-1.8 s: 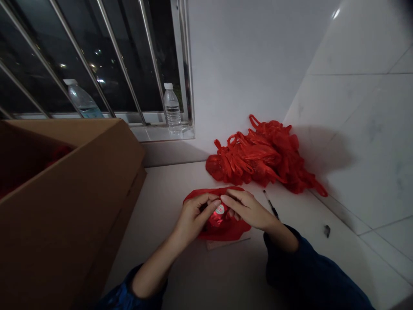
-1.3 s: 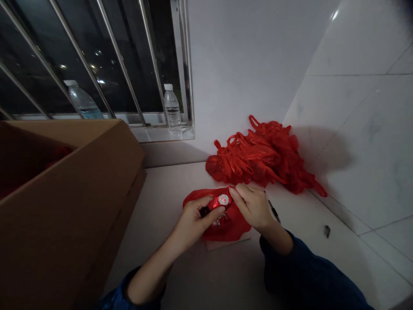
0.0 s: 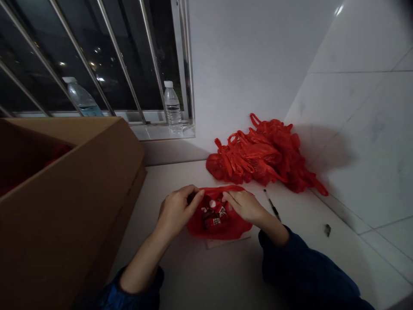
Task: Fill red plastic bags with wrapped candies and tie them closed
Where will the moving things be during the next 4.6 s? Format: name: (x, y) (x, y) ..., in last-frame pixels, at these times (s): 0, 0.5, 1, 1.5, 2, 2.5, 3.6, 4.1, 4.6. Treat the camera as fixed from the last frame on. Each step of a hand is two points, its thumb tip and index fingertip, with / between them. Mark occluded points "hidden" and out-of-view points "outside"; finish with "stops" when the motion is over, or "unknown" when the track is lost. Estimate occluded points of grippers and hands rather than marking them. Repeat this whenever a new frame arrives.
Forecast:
red plastic bag of candies: (218, 214) (219, 214) (220, 219) (221, 219) (221, 219) (218, 216) (220, 216) (221, 219) (224, 221)
red candy packet with white label: hidden (221, 210) (225, 197) (221, 197) (219, 199) (217, 213) (217, 213) (217, 213) hidden
left hand: (203, 193)/(202, 199) (210, 215)/(211, 214) (212, 209)/(210, 206) (212, 198)/(207, 207) (209, 198)/(206, 205) (205, 218)/(199, 213) (206, 213)/(206, 214) (209, 205)/(210, 205) (217, 205)/(211, 214)
right hand: (225, 193)/(228, 205) (225, 212)/(227, 209) (222, 198)/(223, 197) (228, 190)/(233, 200) (227, 192)/(230, 203) (244, 214)/(245, 212) (227, 209)/(222, 203) (224, 195)/(221, 197) (224, 192)/(229, 201)

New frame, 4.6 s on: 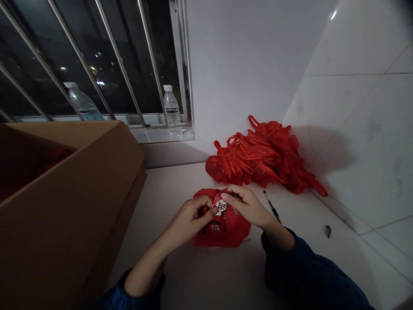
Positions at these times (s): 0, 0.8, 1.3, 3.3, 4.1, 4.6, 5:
red candy packet with white label: hidden hidden hidden hidden (228, 206) (225, 207) (219, 198)
left hand: (217, 207)/(211, 216) (214, 203)/(214, 190) (212, 198)/(213, 189) (207, 199)/(209, 206) (202, 199)/(206, 193) (216, 205)/(212, 215) (209, 198)/(209, 207)
right hand: (224, 194)/(228, 203) (226, 203)/(227, 213) (223, 198)/(227, 202) (216, 228)/(212, 221) (227, 207)/(225, 202) (220, 211)/(217, 196) (231, 187)/(218, 194)

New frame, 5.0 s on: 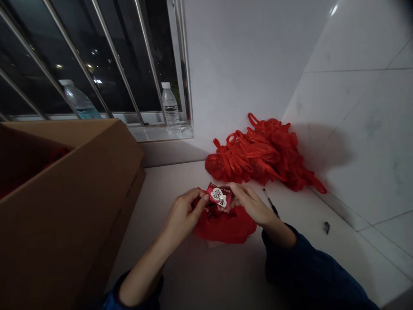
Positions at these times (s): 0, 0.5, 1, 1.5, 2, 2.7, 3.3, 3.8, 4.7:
red plastic bag of candies: (224, 222) (223, 215) (222, 214) (216, 202) (226, 209) (219, 228) (224, 216) (217, 221) (217, 202)
red candy packet with white label: (219, 196) (223, 207) (223, 207) hidden hidden hidden hidden hidden hidden
left hand: (209, 196)/(209, 206) (201, 191)/(206, 192) (196, 196)/(195, 182) (172, 187)/(173, 180) (173, 158)/(169, 144) (223, 185)/(229, 183) (220, 185)/(222, 169) (222, 184)/(228, 180) (199, 178)/(195, 169)
right hand: (230, 184)/(217, 192) (235, 188)/(228, 181) (251, 216)/(258, 209) (275, 169)/(275, 172) (285, 152)/(276, 162) (209, 199)/(206, 175) (229, 180)/(225, 175) (231, 186)/(230, 190) (249, 193)/(245, 193)

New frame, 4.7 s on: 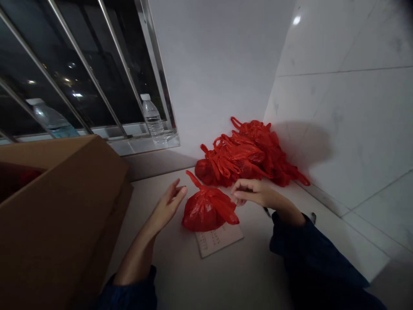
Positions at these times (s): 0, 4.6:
left hand: (187, 188)/(183, 179) (191, 296)/(203, 283)
right hand: (236, 197)/(233, 197) (268, 153)/(272, 146)

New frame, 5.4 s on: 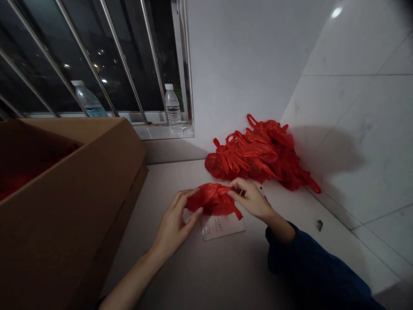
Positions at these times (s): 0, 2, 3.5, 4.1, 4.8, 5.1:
red plastic bag of candies: (214, 200) (213, 218) (210, 211) (214, 210) stops
left hand: (200, 210)/(201, 193) (199, 223)/(199, 205) (200, 208)/(203, 200) (206, 206)/(205, 199) (208, 208)/(207, 199) (206, 208)/(204, 205)

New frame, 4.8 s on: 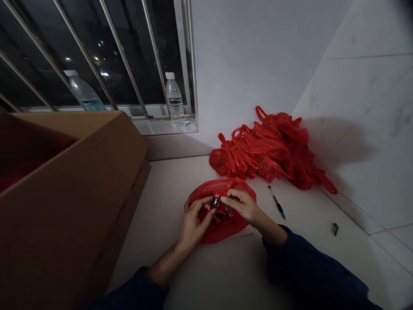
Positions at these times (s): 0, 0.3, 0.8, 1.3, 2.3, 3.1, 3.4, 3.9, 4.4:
left hand: (213, 209)/(212, 199) (212, 209)/(209, 205) (209, 205)/(212, 208) (213, 209)/(216, 219) (209, 209)/(212, 208) (209, 210)/(213, 208) (204, 206)/(208, 201) (185, 207)/(182, 187) (204, 205)/(209, 197)
right hand: (222, 198)/(226, 204) (222, 196)/(222, 200) (223, 195)/(224, 198) (223, 195)/(227, 204) (236, 188)/(230, 183) (243, 197)/(238, 198) (241, 195)/(239, 196) (248, 202)/(251, 195) (236, 203)/(230, 199)

